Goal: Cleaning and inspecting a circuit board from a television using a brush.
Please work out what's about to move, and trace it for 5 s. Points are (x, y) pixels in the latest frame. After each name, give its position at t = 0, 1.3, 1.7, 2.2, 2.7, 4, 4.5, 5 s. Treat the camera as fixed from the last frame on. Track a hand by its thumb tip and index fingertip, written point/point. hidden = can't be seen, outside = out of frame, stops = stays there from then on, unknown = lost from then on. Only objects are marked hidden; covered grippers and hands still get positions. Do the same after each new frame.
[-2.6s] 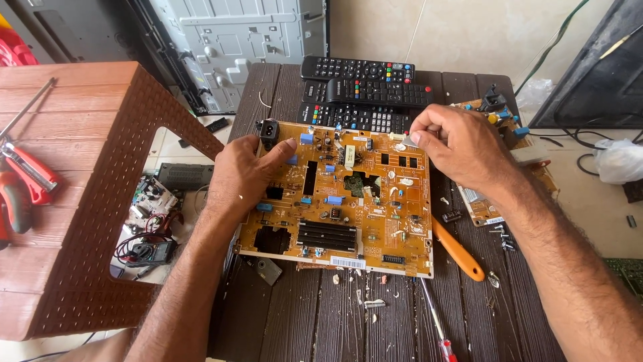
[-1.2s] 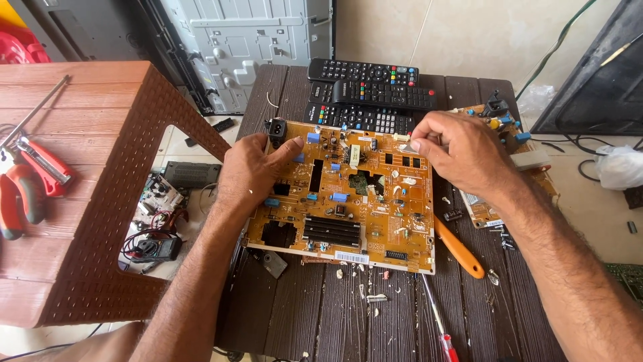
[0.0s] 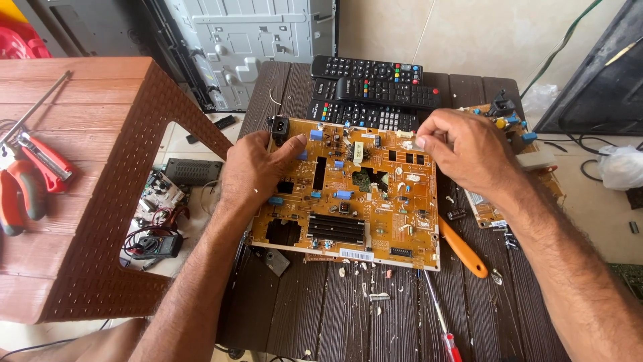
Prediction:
left hand: (304, 140)/(279, 158) (305, 139)/(281, 158) (306, 139)/(278, 161) (305, 139)/(279, 161) (305, 139)/(280, 159) (303, 137)/(261, 158) stops

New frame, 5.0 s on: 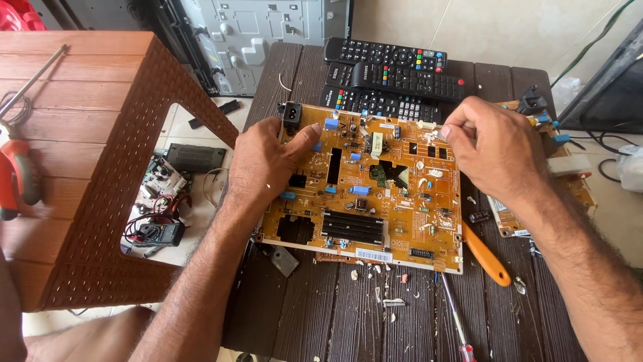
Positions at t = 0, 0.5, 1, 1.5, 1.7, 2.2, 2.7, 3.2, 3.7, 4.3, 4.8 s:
left hand: (316, 127)/(270, 149) (317, 126)/(270, 149) (316, 127)/(272, 149) (317, 128)/(290, 146) (318, 130)/(287, 150) (317, 128)/(287, 152) (317, 130)/(288, 151) (316, 130)/(286, 151) (316, 129)/(289, 148) (316, 131)/(290, 148) (316, 127)/(270, 150)

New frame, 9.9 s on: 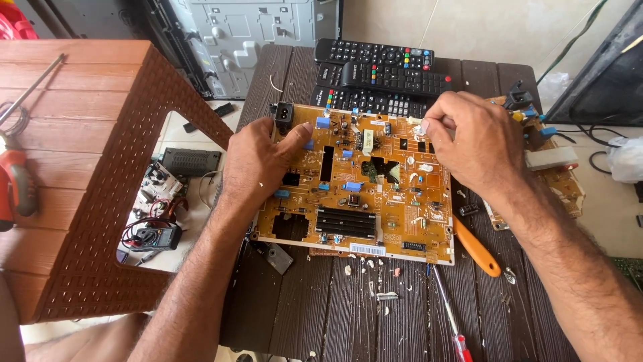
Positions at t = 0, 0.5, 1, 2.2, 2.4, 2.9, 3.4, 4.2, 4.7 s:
small metal scraper blade: (420, 130) (425, 128) (426, 133) (429, 133) (427, 135) (422, 132) (424, 127) (424, 128) (412, 141)
left hand: (308, 126)/(266, 150) (307, 126)/(281, 149) (308, 128)/(282, 149) (310, 126)/(282, 148) (310, 126)/(282, 148) (310, 128)/(281, 151) stops
right hand: (429, 123)/(434, 127) (438, 120)/(435, 125) (437, 129)/(438, 132) (441, 127)/(440, 131) (440, 127)/(438, 132) (437, 127)/(434, 131) (436, 119)/(437, 127) (438, 121)/(438, 129) (426, 132)/(425, 137)

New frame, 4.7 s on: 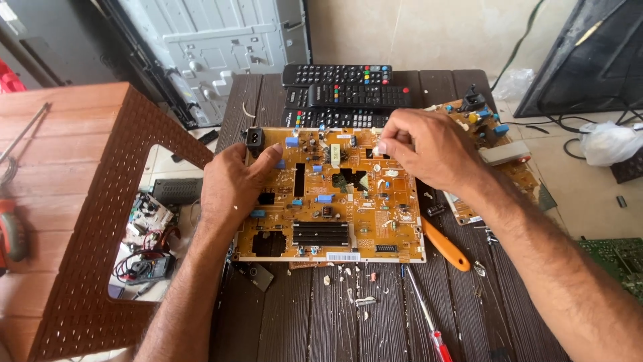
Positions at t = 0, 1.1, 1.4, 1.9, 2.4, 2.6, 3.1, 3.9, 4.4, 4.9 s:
small metal scraper blade: (377, 151) (389, 142) (391, 140) (388, 143) (389, 145) (390, 145) (386, 147) (397, 165) (388, 172) (396, 167)
right hand: (388, 141)/(388, 146) (399, 134)/(401, 142) (401, 131)/(407, 141) (402, 133)/(405, 142) (400, 136)/(402, 144) (403, 138)/(406, 147) (397, 138)/(400, 146) (406, 157)/(411, 163) (399, 163)/(404, 170) (403, 157)/(409, 164)

